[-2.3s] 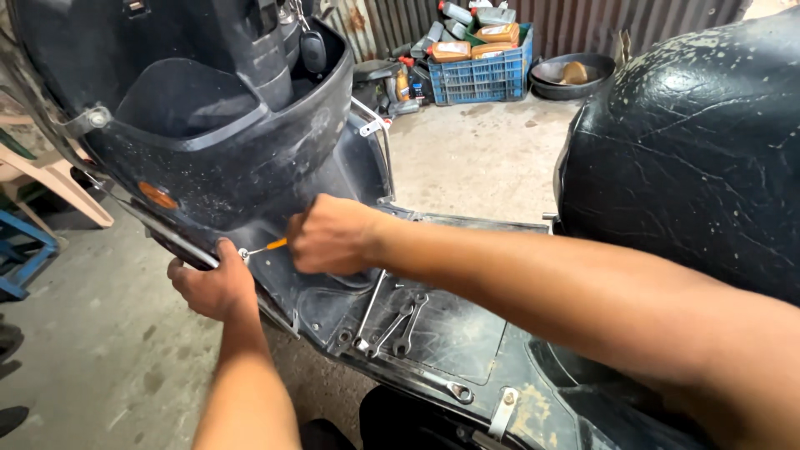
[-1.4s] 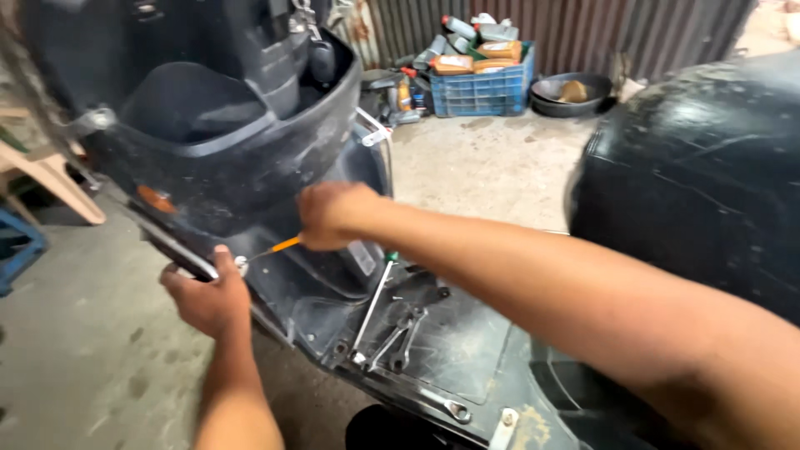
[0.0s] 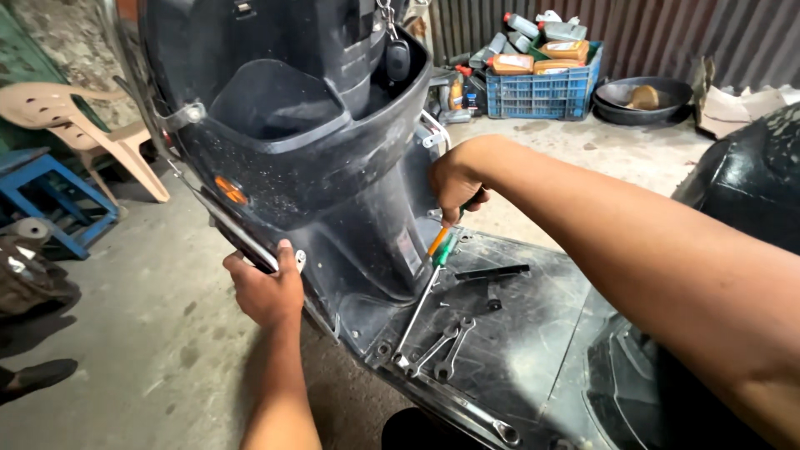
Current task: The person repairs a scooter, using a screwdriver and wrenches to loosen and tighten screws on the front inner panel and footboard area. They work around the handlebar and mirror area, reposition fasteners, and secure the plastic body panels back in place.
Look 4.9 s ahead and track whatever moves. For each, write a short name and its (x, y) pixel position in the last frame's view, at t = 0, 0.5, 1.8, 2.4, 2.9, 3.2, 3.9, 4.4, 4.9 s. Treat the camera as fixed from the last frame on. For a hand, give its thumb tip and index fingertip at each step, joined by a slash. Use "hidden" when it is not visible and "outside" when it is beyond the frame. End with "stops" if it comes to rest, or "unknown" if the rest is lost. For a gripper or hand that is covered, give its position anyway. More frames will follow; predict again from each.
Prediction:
green-handled screwdriver with orange sleeve: (439, 239) (454, 245) (461, 338) stops
long green-handled screwdriver with bare steel shaft: (426, 291) (426, 291) (434, 281) (447, 281) (461, 311) (430, 305) stops
left hand: (285, 243)/(243, 251) (286, 245)/(243, 254) (426, 299)/(427, 300) (446, 312)/(438, 309) (449, 307)/(446, 310) (447, 313)/(450, 305) (435, 304)/(435, 304) (411, 307)/(410, 297) (408, 308)/(409, 309)
right hand: (448, 228)/(465, 217) (463, 237)/(483, 229) (457, 283)/(457, 280) (484, 248)/(480, 246) (485, 261)/(475, 255) (450, 296)/(449, 285) (489, 269)/(492, 270) (504, 312)/(503, 305) (480, 319)/(483, 317)

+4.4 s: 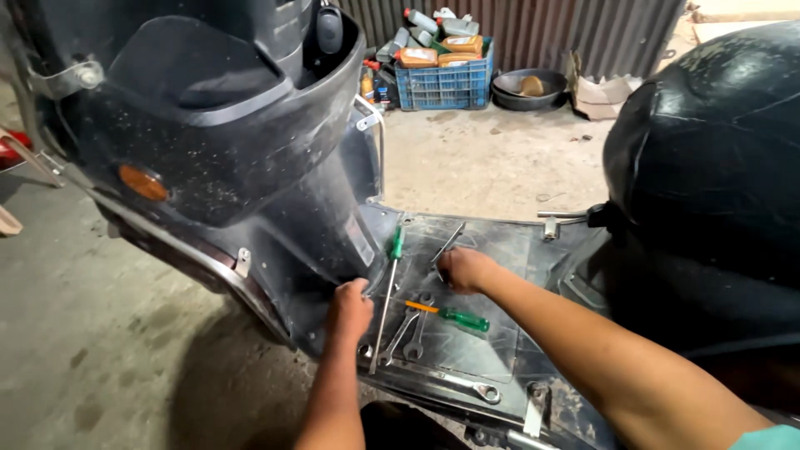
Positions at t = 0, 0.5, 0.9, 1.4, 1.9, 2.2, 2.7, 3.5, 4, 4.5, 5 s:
green-handled screwdriver with orange sleeve: (424, 307) (424, 307) (424, 307) (424, 307) (424, 307) (424, 307) (413, 304) (449, 271) (486, 127) outside outside
left hand: (363, 295)/(360, 285) (358, 297)/(359, 299) (353, 293)/(358, 295) (361, 289)/(361, 291) (389, 289)/(390, 288) (392, 277)/(392, 282) (379, 264)/(382, 267) (387, 249)/(393, 252) (427, 181)/(441, 169) outside outside
right hand: (453, 284)/(450, 278) (434, 293)/(436, 291) (438, 294)/(437, 288) (434, 296)/(437, 287) (431, 272)/(429, 270) (432, 275)/(432, 268) (419, 317)/(430, 298) (439, 272)/(450, 283) (457, 160)/(452, 169) outside outside

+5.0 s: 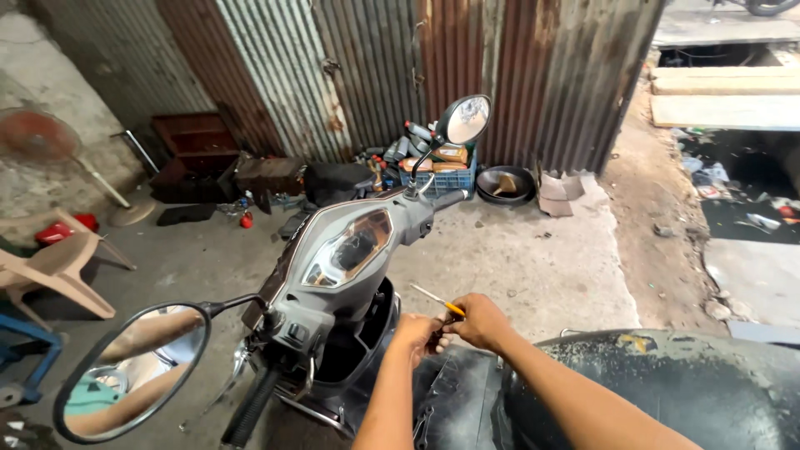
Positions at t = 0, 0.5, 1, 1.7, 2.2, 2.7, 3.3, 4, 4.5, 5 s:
green-handled screwdriver with orange sleeve: (456, 310) (462, 267) (467, 261) (489, 280) (498, 282) (501, 291) (490, 297) (415, 236) (347, 190) (270, 235)
scooter handlebar with dashboard and mirrors: (350, 250) (348, 250) (341, 272) (335, 269) (360, 255) (360, 255) (360, 255) (360, 255) (360, 255) (348, 277)
left hand: (445, 317)/(448, 326) (316, 222)/(319, 238) (262, 252)/(252, 264) (253, 282)/(259, 298) (453, 292)/(444, 304) (475, 328)/(482, 322) (457, 321)/(460, 314) (388, 230)/(403, 243) (353, 178)/(347, 188) (276, 226)/(275, 227)
right hand: (447, 329)/(454, 321) (466, 284)/(463, 278) (459, 281)/(462, 276) (480, 299)/(481, 293) (487, 300)/(495, 309) (504, 319)/(489, 315) (491, 321)/(479, 318) (417, 255)/(412, 249) (358, 227)/(352, 201) (295, 215)/(307, 222)

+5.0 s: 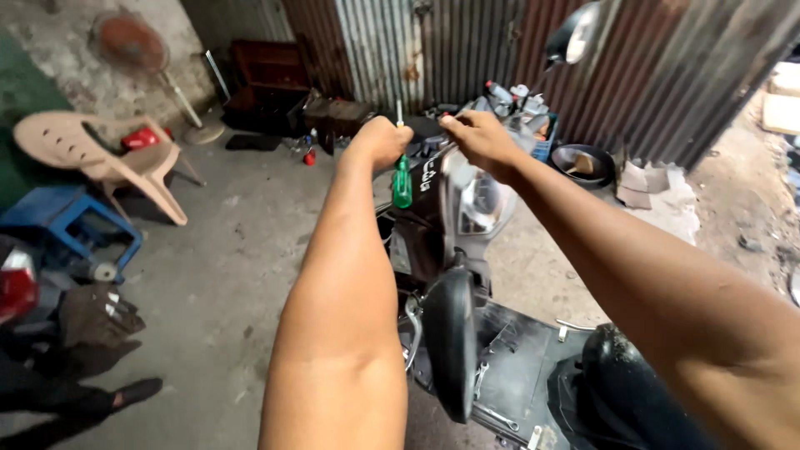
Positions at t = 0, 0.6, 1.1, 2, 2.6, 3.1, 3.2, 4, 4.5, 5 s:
green-handled screwdriver with orange sleeve: (401, 144) (354, 151) (338, 152) (382, 141) (444, 148) (462, 144) (460, 155) (398, 166) (413, 219) (393, 254)
scooter handlebar with dashboard and mirrors: (475, 200) (478, 203) (430, 195) stops
left hand: (403, 139)/(398, 140) (361, 137)/(353, 154) (344, 136)/(339, 152) (348, 142)/(344, 146) (448, 132)/(441, 144) (482, 150)/(481, 156) (472, 161)/(477, 165) (408, 178)/(413, 185) (425, 181)/(421, 187) (430, 188)/(425, 194)
right hand: (444, 122)/(447, 136) (428, 169)/(448, 162) (391, 143)/(417, 152) (379, 138)/(372, 153) (448, 146)/(434, 155) (459, 145)/(449, 151) (456, 153)/(449, 160) (393, 161)/(401, 169) (388, 232)/(398, 231) (382, 268)/(389, 268)

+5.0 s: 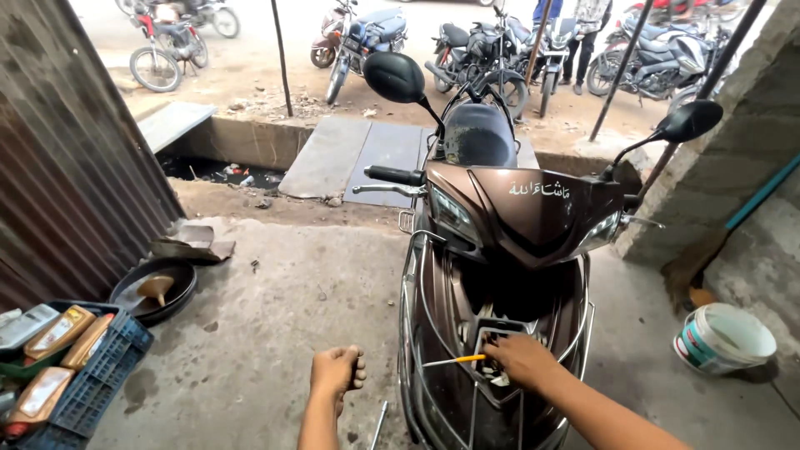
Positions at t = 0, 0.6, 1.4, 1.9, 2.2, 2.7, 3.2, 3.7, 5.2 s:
green-handled screwdriver with orange sleeve: (471, 359) (447, 357) (480, 337) (452, 422) (413, 401) (346, 365) (340, 363) (343, 333) (385, 255)
left hand: (355, 347)/(361, 355) (371, 363)/(372, 362) (360, 360)/(366, 367) (326, 388)/(327, 383) (299, 391)/(302, 394) (288, 389)/(290, 383) (288, 383)/(294, 373) (298, 346)/(304, 343) (367, 231)/(371, 239)
right hand: (504, 355)/(494, 352) (473, 371)/(467, 360) (499, 374)/(501, 361) (463, 370)/(463, 360) (422, 371)/(428, 364) (358, 362)/(373, 355) (353, 362)/(368, 356) (354, 338)/(370, 332) (385, 256)/(390, 263)

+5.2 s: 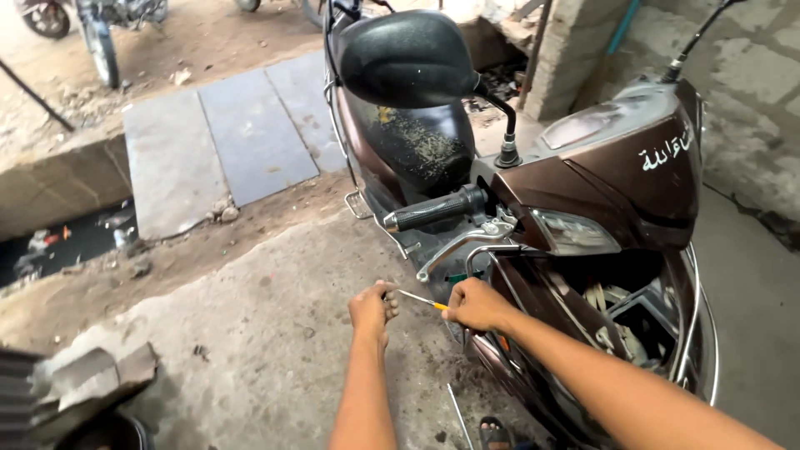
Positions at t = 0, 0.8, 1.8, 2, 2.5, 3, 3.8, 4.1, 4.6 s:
green-handled screwdriver with orange sleeve: (441, 307) (446, 290) (454, 294) (456, 298) (484, 295) (484, 301) (434, 283) (412, 268) (513, 267)
left hand: (383, 282)/(393, 287) (385, 290)/(392, 278) (394, 274)/(397, 274) (399, 278)/(402, 276) (441, 262)/(445, 265) (446, 261)/(451, 268) (396, 249)/(403, 253) (397, 262)/(409, 261) (471, 263)/(479, 262)
right hand: (444, 309)/(454, 314) (428, 287)/(433, 286) (440, 290)/(446, 290) (443, 295)/(450, 298) (472, 292)/(483, 301) (475, 300)/(489, 298) (427, 277)/(433, 278) (406, 261)/(408, 267) (502, 268)/(509, 270)

